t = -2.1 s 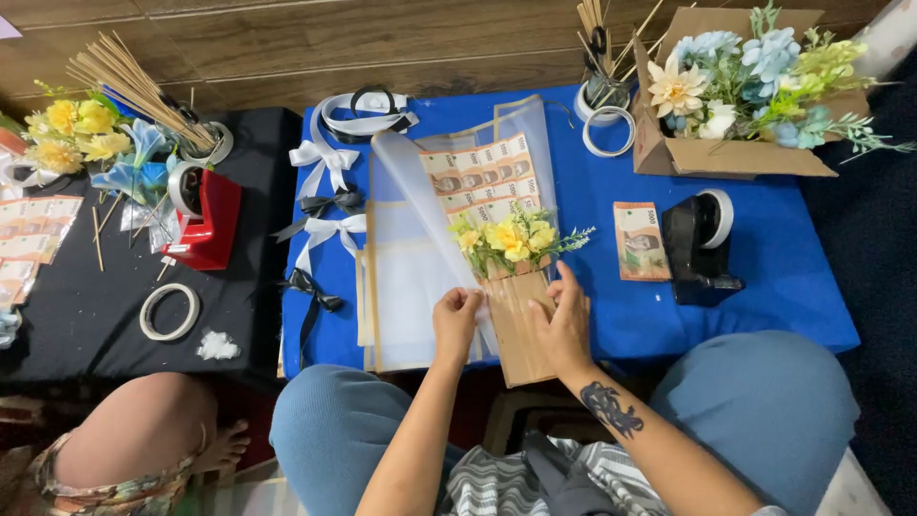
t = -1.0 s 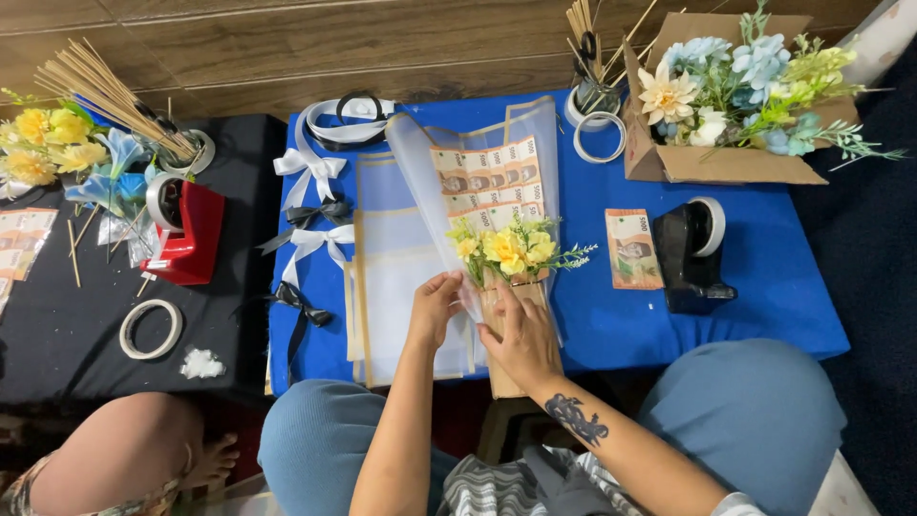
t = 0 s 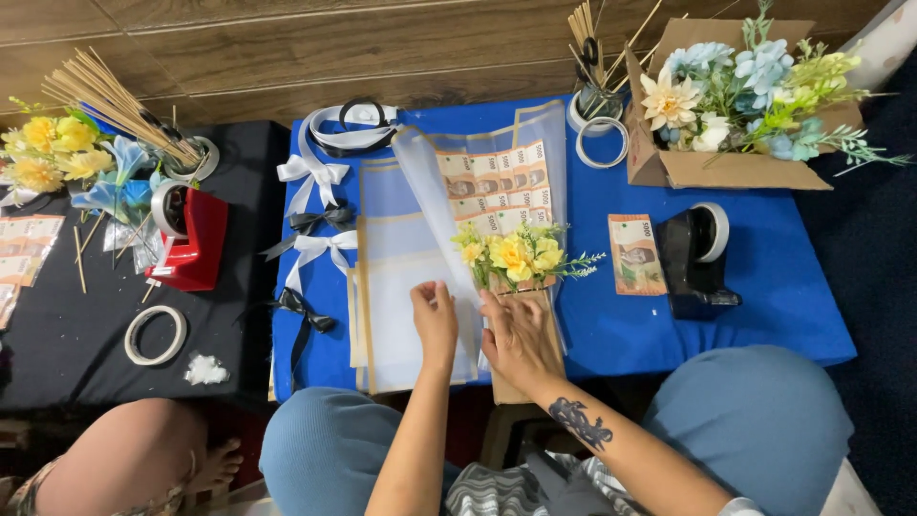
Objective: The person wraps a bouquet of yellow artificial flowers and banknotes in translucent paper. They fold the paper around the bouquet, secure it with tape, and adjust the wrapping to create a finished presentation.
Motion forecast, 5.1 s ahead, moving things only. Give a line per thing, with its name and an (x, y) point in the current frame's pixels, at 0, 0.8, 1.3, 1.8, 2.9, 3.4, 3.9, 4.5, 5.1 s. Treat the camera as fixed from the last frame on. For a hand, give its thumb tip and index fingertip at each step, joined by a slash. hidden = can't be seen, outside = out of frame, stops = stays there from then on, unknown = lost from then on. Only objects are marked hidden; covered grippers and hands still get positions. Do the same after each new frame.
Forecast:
bouquet of banknotes and yellow flowers in translucent wrap: (502, 232) (512, 230) (524, 227) (518, 199) (501, 185) (502, 182) (497, 189) (483, 188) (481, 183)
left hand: (440, 284)/(434, 287) (507, 326)/(494, 310) (525, 336)/(501, 304) (519, 339)/(492, 308) (495, 346)/(480, 310) (504, 342)/(479, 313) (500, 338)/(466, 302) (497, 340)/(454, 306) (509, 334)/(466, 296)
right hand: (487, 330)/(482, 290) (519, 325)/(520, 282) (530, 318)/(533, 282) (523, 308)/(526, 301) (486, 302)/(497, 309) (487, 306)/(493, 310) (499, 304)/(500, 292) (491, 309)/(512, 303) (529, 326)/(538, 289)

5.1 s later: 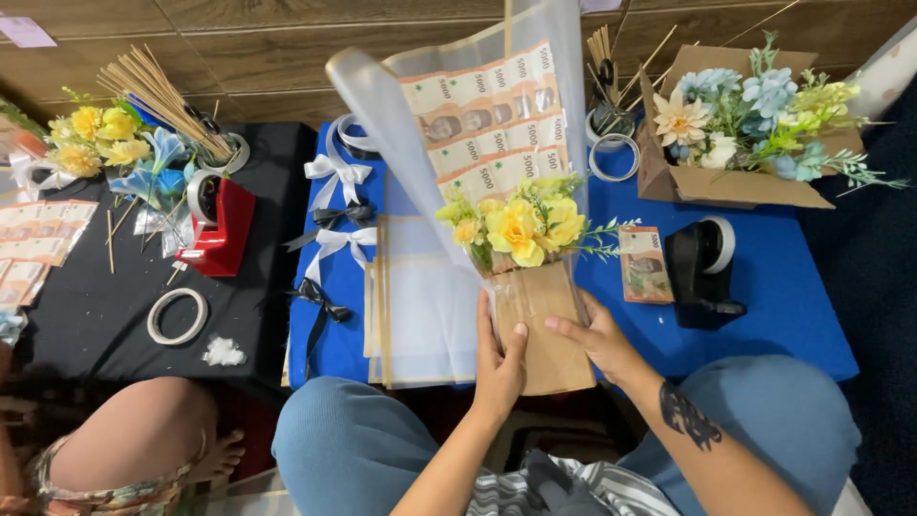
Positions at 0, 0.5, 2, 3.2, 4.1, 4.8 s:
bouquet of banknotes and yellow flowers in translucent wrap: (502, 183) (512, 201) (537, 203) (534, 207) (526, 213) (533, 197)
left hand: (521, 326)/(481, 290) (349, 123)/(317, 134) (275, 71)/(303, 71) (341, 84)/(332, 105) (328, 71)/(317, 77) (289, 16)/outside
right hand: (541, 321)/(550, 288) (567, 344)/(569, 300) (608, 347)/(593, 312) (610, 350)/(594, 312) (598, 351)/(587, 317) (590, 342)/(582, 306)

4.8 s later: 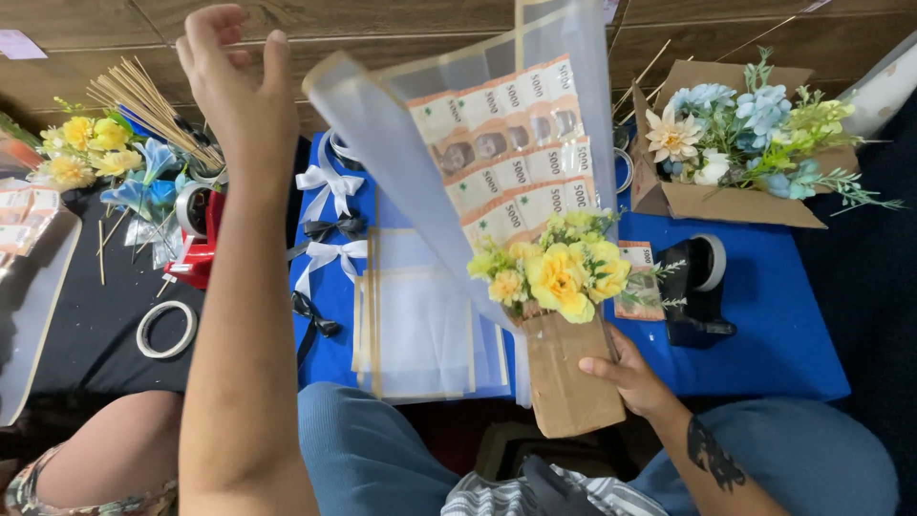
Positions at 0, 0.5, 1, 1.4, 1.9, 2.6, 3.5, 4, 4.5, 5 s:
bouquet of banknotes and yellow flowers in translucent wrap: (527, 212) (544, 182) (519, 195) (520, 178) (510, 180) (505, 184) (519, 176) (480, 203) (497, 190) (523, 178)
left hand: (272, 38)/(245, 20) (510, 322)/(488, 288) (512, 316)/(486, 291) (410, 272)/(404, 247) (399, 164)/(354, 130) outside (464, 255)/(475, 267) (305, 106)/(297, 114) (190, 18)/(229, 36) (458, 292)/(476, 252)
right hand: (583, 361)/(576, 322) (555, 339)/(568, 296) (526, 353)/(539, 305) (556, 337)/(563, 295) (552, 334)/(563, 288) (565, 335)/(562, 287) (552, 331)/(555, 293) (540, 351)/(546, 295) (557, 337)/(553, 291) (557, 331)/(561, 282)

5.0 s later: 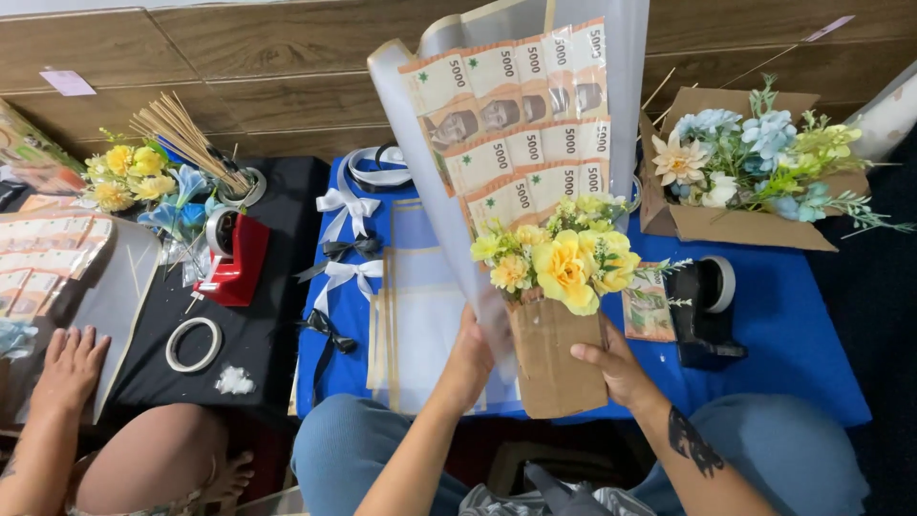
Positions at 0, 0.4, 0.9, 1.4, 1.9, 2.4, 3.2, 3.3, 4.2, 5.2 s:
bouquet of banknotes and yellow flowers in translucent wrap: (533, 204) (504, 237) (511, 263) (512, 263) (509, 261) (512, 263) (523, 266) (531, 258) (576, 309) (574, 315)
left hand: (470, 313)/(488, 273) (449, 295)/(457, 283) (457, 300)/(465, 298) (459, 297)/(465, 299) (484, 324)/(482, 318) (511, 340)/(505, 343) (534, 343)/(516, 337) (533, 342)/(516, 331) (492, 405)/(495, 382) (485, 404)/(479, 389)
right hand: (567, 351)/(571, 302) (547, 351)/(549, 323) (548, 362)/(584, 327) (499, 347)/(516, 334) (512, 336)/(517, 337) (516, 334)/(537, 332) (537, 356)/(546, 355) (563, 364)/(572, 368) (587, 126)/(582, 118) (595, 100)/(592, 88)

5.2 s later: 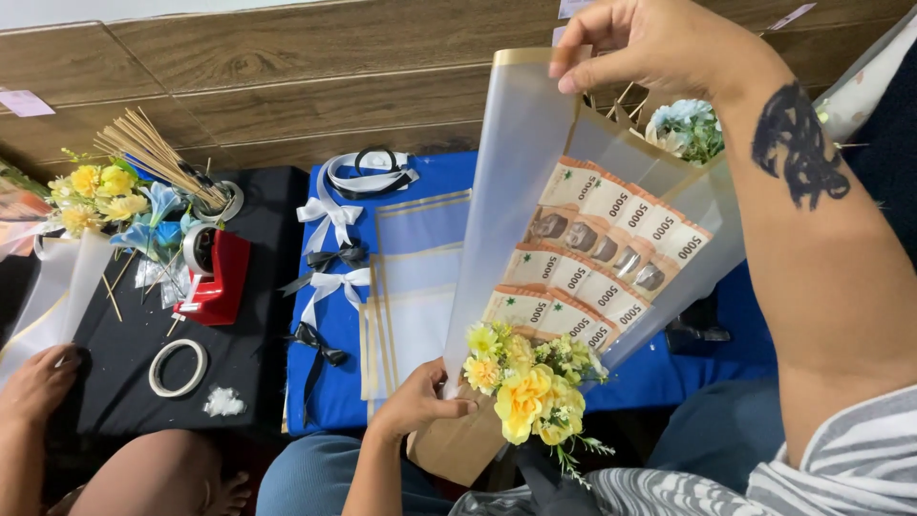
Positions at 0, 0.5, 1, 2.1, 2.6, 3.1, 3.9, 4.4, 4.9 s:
bouquet of banknotes and yellow flowers in translucent wrap: (556, 308) (569, 307) (513, 259) (480, 232) (500, 226) (505, 244) (510, 238) (497, 244) (520, 213)
left hand: (475, 403)/(468, 388) (479, 404)/(464, 389) (479, 371)/(479, 334) (483, 347)/(442, 352) (509, 351)/(512, 352) (404, 217)/(397, 197) (293, 105)/(256, 97) (270, 117)/(242, 98) (428, 323)/(393, 284)
right hand: (562, 92)/(559, 80) (559, 101)/(553, 97) (734, 29)/outside (725, 228)/(755, 165) (524, 375)/(531, 317) (546, 379)/(549, 323) (555, 375)/(570, 315) (544, 375)/(552, 323) (542, 357)/(550, 317)

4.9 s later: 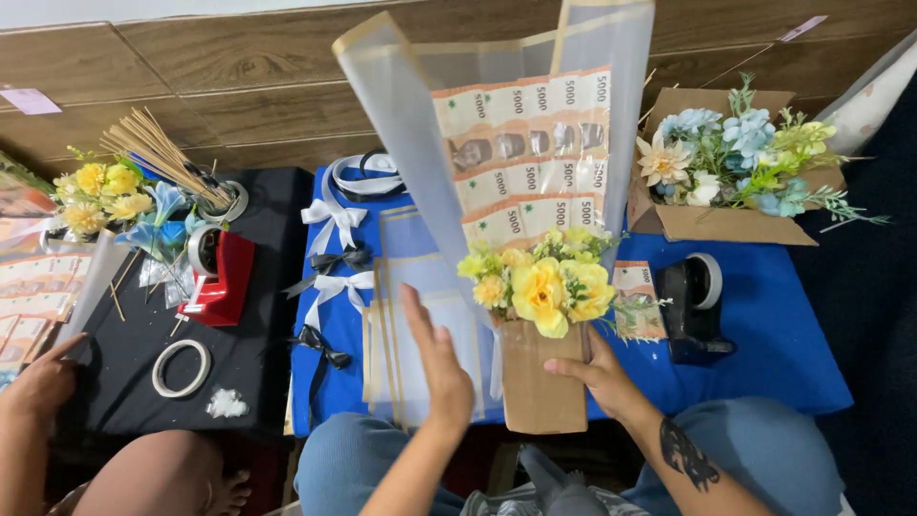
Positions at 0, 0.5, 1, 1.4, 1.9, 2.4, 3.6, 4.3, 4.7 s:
bouquet of banknotes and yellow flowers in translucent wrap: (530, 218) (522, 224) (496, 226) (494, 231) (514, 233) (523, 224) (538, 246) (563, 268) (574, 279)
left hand: (440, 331)/(404, 289) (535, 333)/(518, 312) (515, 325)/(508, 307) (522, 331)/(507, 310) (533, 335)/(518, 312) (523, 346)/(488, 307) (516, 362)/(497, 313) (513, 378)/(501, 359) (515, 390)/(508, 361)
right hand: (550, 363)/(558, 322) (537, 371)/(550, 319) (524, 361)/(555, 315) (524, 364)/(552, 316) (540, 366)/(544, 320) (531, 350)/(543, 305) (752, 195)/(761, 179) (620, 104)/(624, 112) (595, 66)/(592, 64)

